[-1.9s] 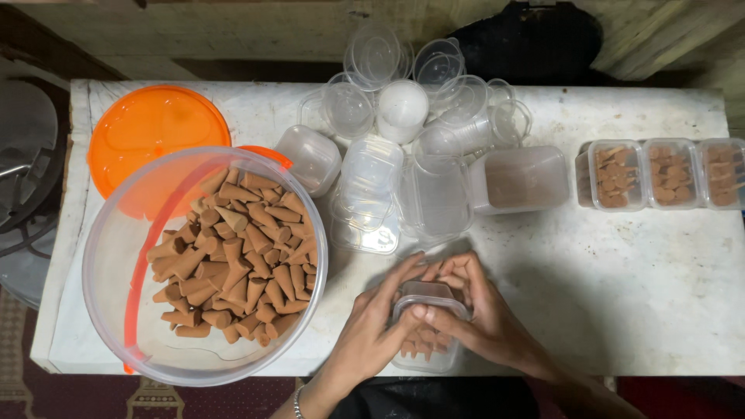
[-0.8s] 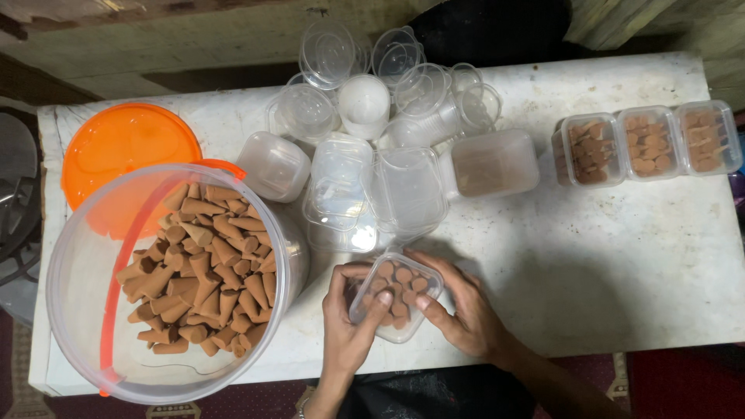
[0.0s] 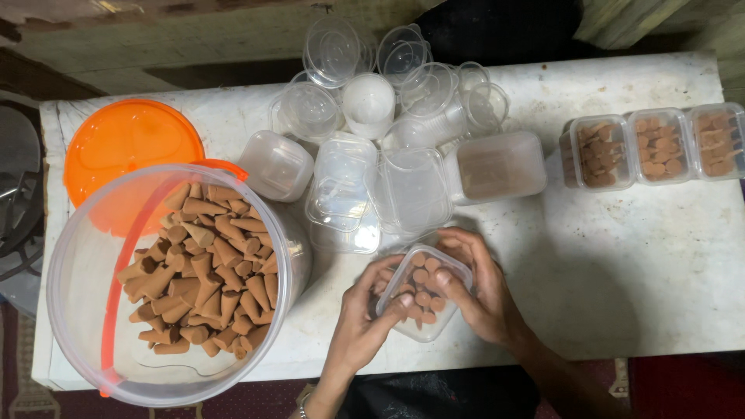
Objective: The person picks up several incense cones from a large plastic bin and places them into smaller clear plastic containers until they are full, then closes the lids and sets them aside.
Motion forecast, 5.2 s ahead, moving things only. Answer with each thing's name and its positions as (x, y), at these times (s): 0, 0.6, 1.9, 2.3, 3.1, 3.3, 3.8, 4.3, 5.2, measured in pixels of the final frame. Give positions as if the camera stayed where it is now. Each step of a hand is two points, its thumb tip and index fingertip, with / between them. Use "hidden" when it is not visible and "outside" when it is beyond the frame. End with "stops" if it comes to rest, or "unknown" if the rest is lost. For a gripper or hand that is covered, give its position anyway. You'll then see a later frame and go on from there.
clear lidded container filled with incense cones: (421, 292) (418, 307) (413, 262) (419, 278) (507, 276) (553, 269) (725, 209) outside outside
left hand: (409, 295)/(397, 253) (424, 309)/(392, 232) (425, 275)/(382, 221) (411, 273)/(401, 234) (516, 272)/(502, 231) (574, 272)/(551, 226) (685, 238)/(626, 141) (660, 183)/(610, 117) (657, 213)/(627, 135)
right hand: (439, 276)/(436, 234) (437, 328)/(419, 248) (425, 299)/(425, 238) (449, 288)/(436, 245) (485, 290)/(521, 263) (525, 288)/(573, 260) (682, 227)/outside (735, 151)/outside outside

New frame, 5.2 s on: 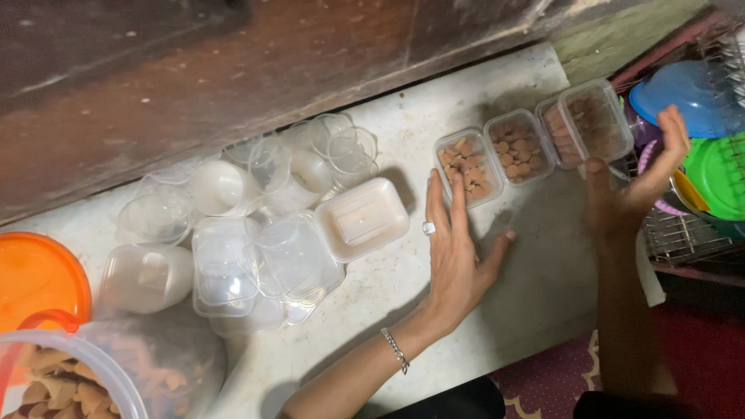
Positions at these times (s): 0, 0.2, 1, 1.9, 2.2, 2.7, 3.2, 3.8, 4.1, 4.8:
small clear rectangular plastic container: (364, 218) (364, 218) (375, 221) (277, 363) (294, 370) (306, 372) stops
left hand: (509, 232)/(454, 173) (504, 291)/(460, 231) (359, 286)/(305, 232) (263, 406)/(246, 369) outside/(247, 363) (289, 417)/(262, 356) outside/(230, 411) outside outside outside
right hand: (598, 162)/(664, 115) (560, 175)/(578, 153) (383, 190)/(383, 179) (294, 369)/(292, 347) (327, 397)/(301, 341) (333, 388)/(315, 360) outside/(285, 346) outside/(100, 414) outside (114, 359)/(129, 387)

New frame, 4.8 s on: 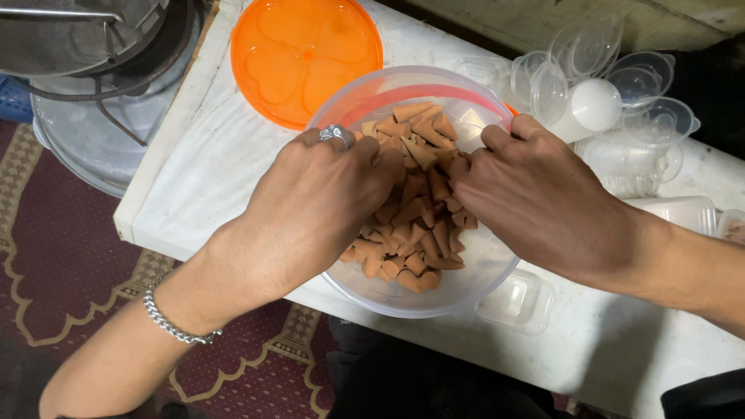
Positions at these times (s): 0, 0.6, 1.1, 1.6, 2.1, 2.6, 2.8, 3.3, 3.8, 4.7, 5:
pale tan incense cone: (418, 154) (418, 154) (418, 154) (414, 151) (410, 147) (431, 166) (454, 185) (565, 302) (550, 342) hidden hidden
brown incense cone: hidden hidden hidden hidden hidden (468, 161) (494, 178) (594, 244) (601, 302) (513, 277) (512, 274)
left hand: (342, 180)/(358, 191) (338, 189)/(338, 199) (349, 152)/(380, 160) (371, 133)/(397, 141) (379, 143)/(369, 142) (427, 172)/(409, 156) (454, 192)/(426, 175) (543, 314)/(575, 294) (562, 352)/(561, 336) (515, 273)/(505, 278) (518, 270)/(511, 269)
right hand: (505, 171)/(503, 201) (522, 178)/(487, 157) (491, 182)/(491, 165) (503, 171)/(512, 171) (468, 179)/(448, 180) (486, 169)/(477, 151) (520, 181)/(515, 160) (628, 263)/(619, 235) (632, 320)/(627, 300) (522, 286)/(514, 279) (523, 280)/(519, 281)

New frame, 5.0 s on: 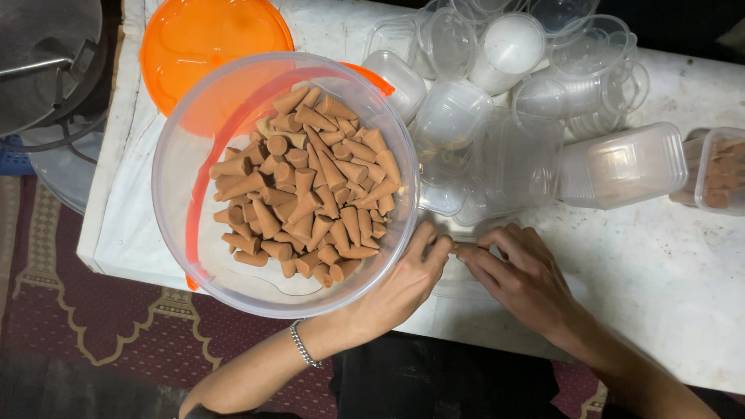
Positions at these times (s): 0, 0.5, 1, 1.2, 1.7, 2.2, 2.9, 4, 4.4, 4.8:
brown incense cone: hidden hidden hidden hidden hidden hidden (344, 169) (380, 168) (386, 179) (379, 198)
left hand: (441, 249)/(435, 250) (435, 255)/(436, 256) (431, 298)/(424, 258) (407, 337)/(393, 312) (224, 345)/(223, 314) (201, 169)/(243, 171) (271, 160)/(279, 162) (282, 180)/(304, 187) (338, 206)/(320, 196) (302, 214)/(312, 216)
right hand: (467, 255)/(462, 256) (465, 253)/(458, 249) (465, 261)/(461, 247) (465, 267)/(462, 248) (377, 210)/(378, 207) (330, 172)/(316, 137) (358, 177)/(343, 158) (390, 182)/(372, 164) (399, 191)/(385, 170) (395, 211)/(377, 189)

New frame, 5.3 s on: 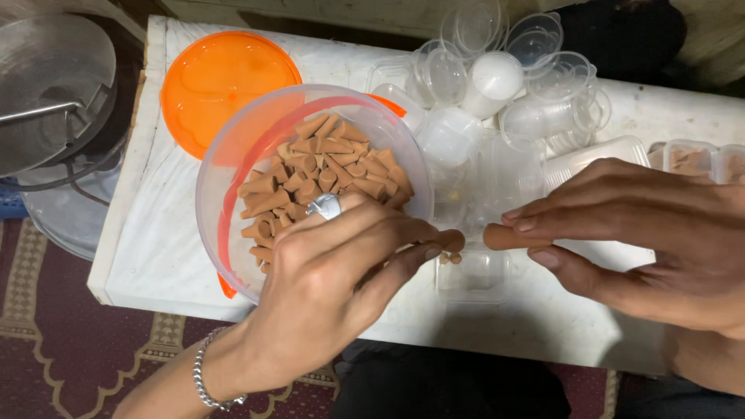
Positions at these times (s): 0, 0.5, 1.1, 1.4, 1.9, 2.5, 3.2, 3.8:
brown incense cone: (448, 241) (502, 252) (494, 273) (477, 262) hidden hidden (463, 255) (463, 255)
brown incense cone: (511, 237) (538, 255) (528, 259) (495, 258) (486, 255) (483, 252) (485, 250) (465, 258)
left hand: (428, 249)/(450, 234) (509, 276)/(496, 259) (510, 285)/(498, 276) (486, 273)/(484, 257) (481, 263)/(472, 252) (474, 257)/(466, 257) (505, 325)/(488, 323) (278, 188)/(260, 159)
right hand: (523, 244)/(513, 220) (559, 271)/(535, 246) (543, 276)/(536, 258) (507, 267)/(496, 259) (494, 260)/(488, 259) (492, 257)/(495, 262) (497, 259)/(497, 248) (400, 174)/(382, 156)

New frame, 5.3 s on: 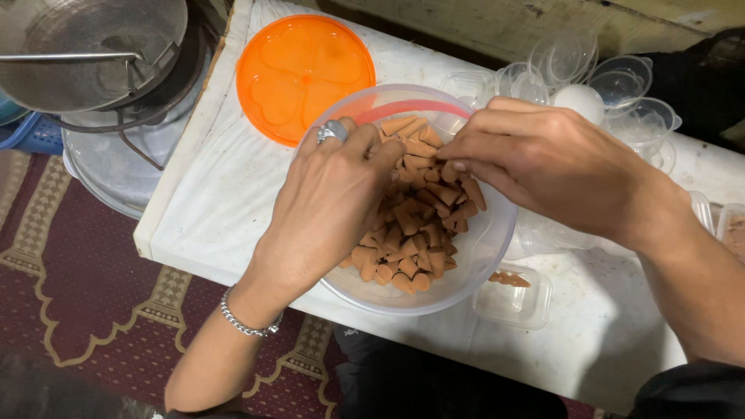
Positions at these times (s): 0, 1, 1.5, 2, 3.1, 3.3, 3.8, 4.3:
brown incense cone: (451, 170) (486, 199) (485, 196) (478, 204) (480, 205) (483, 204) stops
left hand: (356, 181)/(385, 164) (396, 176)/(398, 176) (400, 183)/(394, 201) (406, 200)/(414, 200) (423, 222)/(418, 192) (406, 201)/(412, 207) (395, 208)/(406, 197) (425, 187)/(423, 183)
right hand: (458, 168)/(445, 156) (500, 203)/(498, 187) (504, 194)/(495, 185) (488, 198)/(477, 184) (490, 206)/(480, 191) (494, 201)/(486, 189) (502, 204)/(495, 194) (499, 211)/(492, 185)

